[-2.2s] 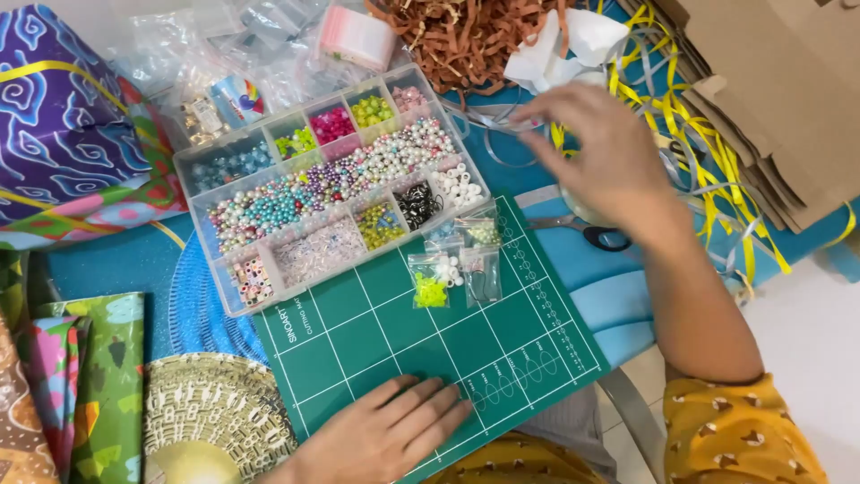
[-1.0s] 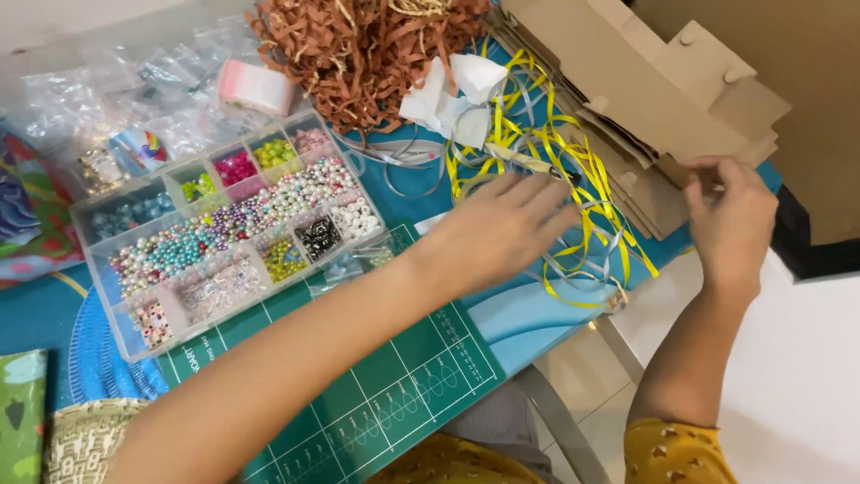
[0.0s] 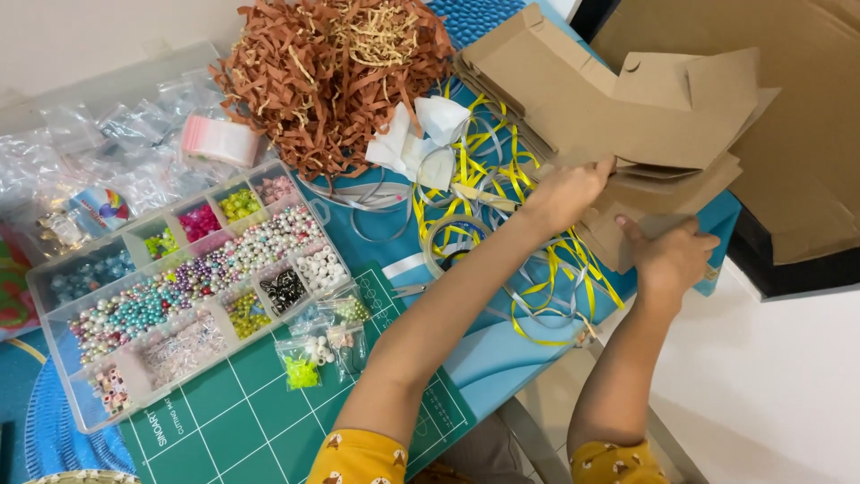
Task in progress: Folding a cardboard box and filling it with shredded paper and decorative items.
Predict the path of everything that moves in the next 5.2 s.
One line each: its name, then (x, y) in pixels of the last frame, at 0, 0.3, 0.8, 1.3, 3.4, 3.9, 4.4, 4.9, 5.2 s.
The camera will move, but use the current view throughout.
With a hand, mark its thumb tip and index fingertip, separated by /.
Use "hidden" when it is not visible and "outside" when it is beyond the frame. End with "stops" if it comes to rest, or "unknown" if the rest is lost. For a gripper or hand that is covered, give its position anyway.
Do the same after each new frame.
brown cardboard box blank: hidden (669, 197) (673, 202) (762, 167) (356, 276) (257, 427) (262, 430) (227, 448) (190, 482)
stack of flat cardboard box blanks: (618, 110) (616, 104) (626, 103) (645, 112) hidden hidden hidden (426, 264) (426, 264)
bunch of small clear bags of beads: (324, 343) (324, 343) (324, 343) (324, 343) hidden hidden hidden hidden (293, 377)
left hand: (579, 185)/(598, 174) (580, 187)/(604, 160) (572, 174)/(615, 142) (612, 195)/(657, 172) outside outside outside outside/(302, 480) outside
right hand: (616, 218)/(686, 229) (659, 209)/(692, 207) (684, 206)/(703, 208) (706, 219)/(712, 190) (627, 307)/(639, 317) (432, 367)/(423, 336) (424, 369)/(415, 352) (407, 470)/(382, 422) (344, 447)/(311, 426)

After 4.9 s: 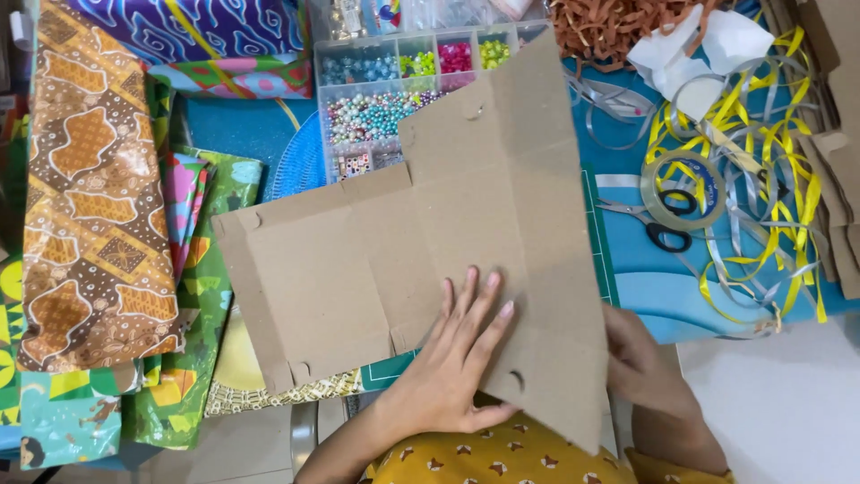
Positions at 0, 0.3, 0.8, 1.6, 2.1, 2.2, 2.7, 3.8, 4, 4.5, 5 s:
brown cardboard box blank: (430, 255) (417, 263) (422, 255) (404, 281) (407, 283) (406, 283) (403, 285) (397, 303) stops
bunch of small clear bags of beads: hidden (532, 217) (566, 189) (590, 216) stops
left hand: (524, 411)/(510, 305) (481, 367)/(483, 308) (466, 360)/(494, 317) (465, 328)/(447, 309) (458, 320)/(436, 313) (457, 322)/(438, 308) (515, 403)/(540, 333) (501, 352)/(510, 313) (520, 355)/(507, 299) (520, 340)/(521, 282) (522, 341)/(521, 282)
right hand: (582, 345)/(554, 300) (510, 304)/(495, 273) (541, 245)/(523, 223) (558, 348)/(577, 319) (548, 328)/(579, 278) (546, 329)/(580, 277) (549, 311)/(559, 260) (518, 300)/(501, 275) (511, 315)/(500, 273) (559, 311)/(573, 279) (552, 311)/(563, 281)

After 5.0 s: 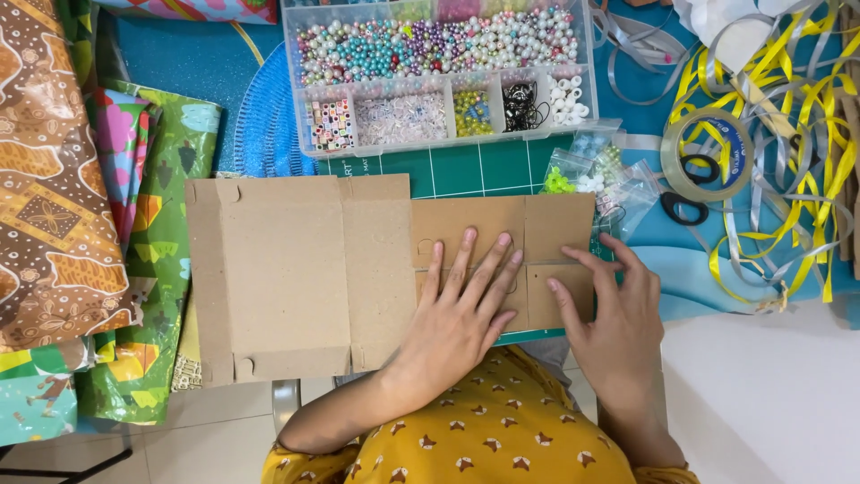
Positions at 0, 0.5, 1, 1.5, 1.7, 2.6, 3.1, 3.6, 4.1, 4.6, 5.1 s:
brown cardboard box blank: (387, 273) (404, 269) (384, 272) (384, 269) (387, 269) (393, 274) (400, 280) (395, 283) (399, 276) (401, 285) (397, 292)
left hand: (519, 316)/(523, 254) (531, 318)/(540, 261) (513, 326)/(520, 311) (438, 404)/(433, 318) (415, 376)/(430, 319) (428, 346)/(396, 204) (424, 338)/(407, 241) (366, 409)/(340, 312) (361, 351)/(339, 205) (371, 352)/(343, 240) (388, 347)/(348, 243)
right hand: (554, 285)/(568, 253) (580, 283)/(581, 263) (513, 296)/(509, 229) (472, 272)/(493, 207) (439, 286)/(452, 208) (445, 335)/(456, 224) (441, 351)/(428, 245) (435, 345)/(416, 245) (430, 347)/(418, 247) (437, 345)/(418, 246) (409, 358)/(352, 275)

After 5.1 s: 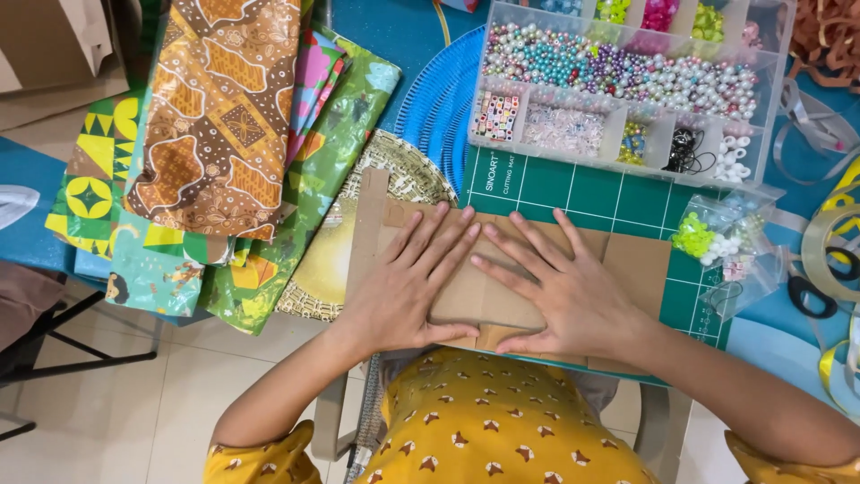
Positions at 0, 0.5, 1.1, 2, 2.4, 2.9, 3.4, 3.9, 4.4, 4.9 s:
brown cardboard box blank: (508, 285) (513, 280) (508, 275) (533, 284) (535, 282) (533, 286) (531, 285) (538, 284) (530, 285) (587, 305)
left hand: (484, 333)/(480, 226) (447, 337)/(424, 233) (407, 306)/(320, 273) (429, 269)/(397, 208) (436, 255)/(399, 225) (433, 302)/(406, 230) (443, 257)/(420, 186) (412, 248)/(396, 207) (390, 274)/(371, 291) (504, 350)/(513, 310)
right hand: (493, 351)/(471, 257) (499, 350)/(471, 267) (500, 347)/(472, 264) (499, 349)/(473, 266) (500, 350)/(472, 266) (498, 351)/(472, 267) (497, 351)/(471, 268) (498, 351)/(472, 266) (496, 343)/(473, 269) (576, 256)/(571, 219)

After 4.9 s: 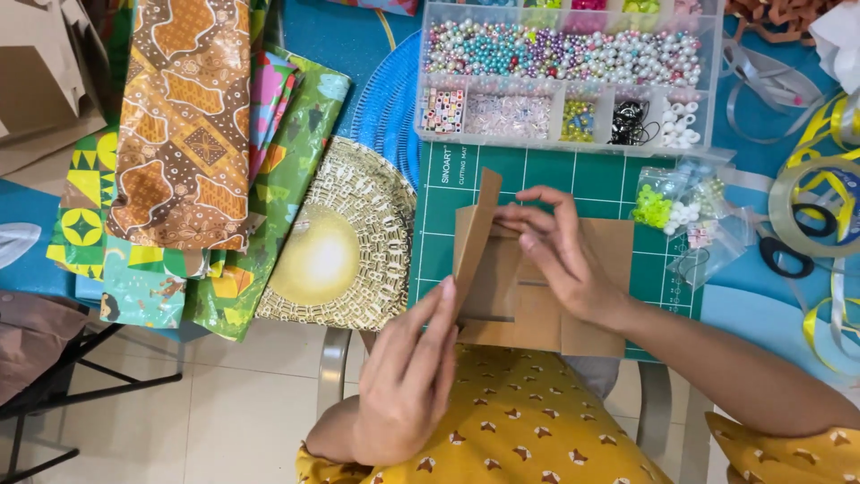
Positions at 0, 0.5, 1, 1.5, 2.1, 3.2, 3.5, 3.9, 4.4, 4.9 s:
brown cardboard box blank: (531, 282) (518, 270) (538, 278) (541, 277) (547, 262) (538, 296) (538, 296) (532, 298) (535, 294) (537, 281)
left hand: (447, 331)/(449, 292) (423, 296)/(411, 265) (482, 337)/(465, 297) (474, 348)/(443, 300) (572, 345)/(563, 271) (563, 331)/(552, 244) (565, 335)/(547, 240) (564, 333)/(553, 245) (553, 318)/(553, 243) (540, 316)/(557, 228)
right hand: (525, 237)/(519, 202) (477, 335)/(475, 300) (477, 344)/(466, 308) (471, 325)/(470, 250) (572, 199)/(564, 178) (565, 239)/(540, 194) (564, 297)/(611, 232) (558, 307)/(562, 265) (552, 303)/(578, 275) (538, 282)/(561, 223)

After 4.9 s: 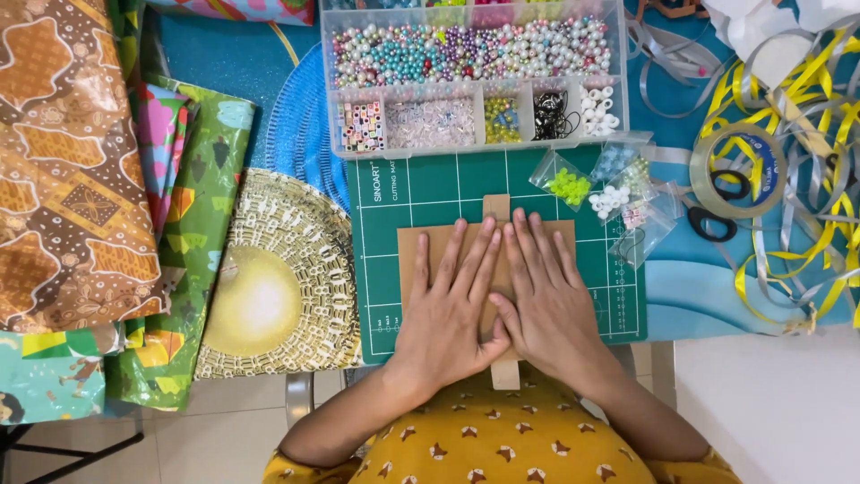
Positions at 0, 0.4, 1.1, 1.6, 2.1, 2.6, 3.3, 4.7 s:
brown cardboard box blank: (490, 289) (490, 297) (494, 298) (495, 300) (424, 281) (429, 294) (425, 284) (440, 282)
left hand: (499, 323)/(501, 234) (468, 300)/(448, 230) (510, 414)/(485, 260) (452, 376)/(425, 300) (433, 441)/(417, 412) (506, 343)/(495, 287) (494, 354)/(500, 353) (482, 290)/(459, 213)
right hand: (492, 290)/(504, 227) (501, 300)/(535, 229) (515, 301)/(539, 232) (567, 370)/(585, 243) (540, 354)/(575, 319) (633, 314)/(639, 292) (624, 326)/(618, 315) (631, 200)/(625, 189)

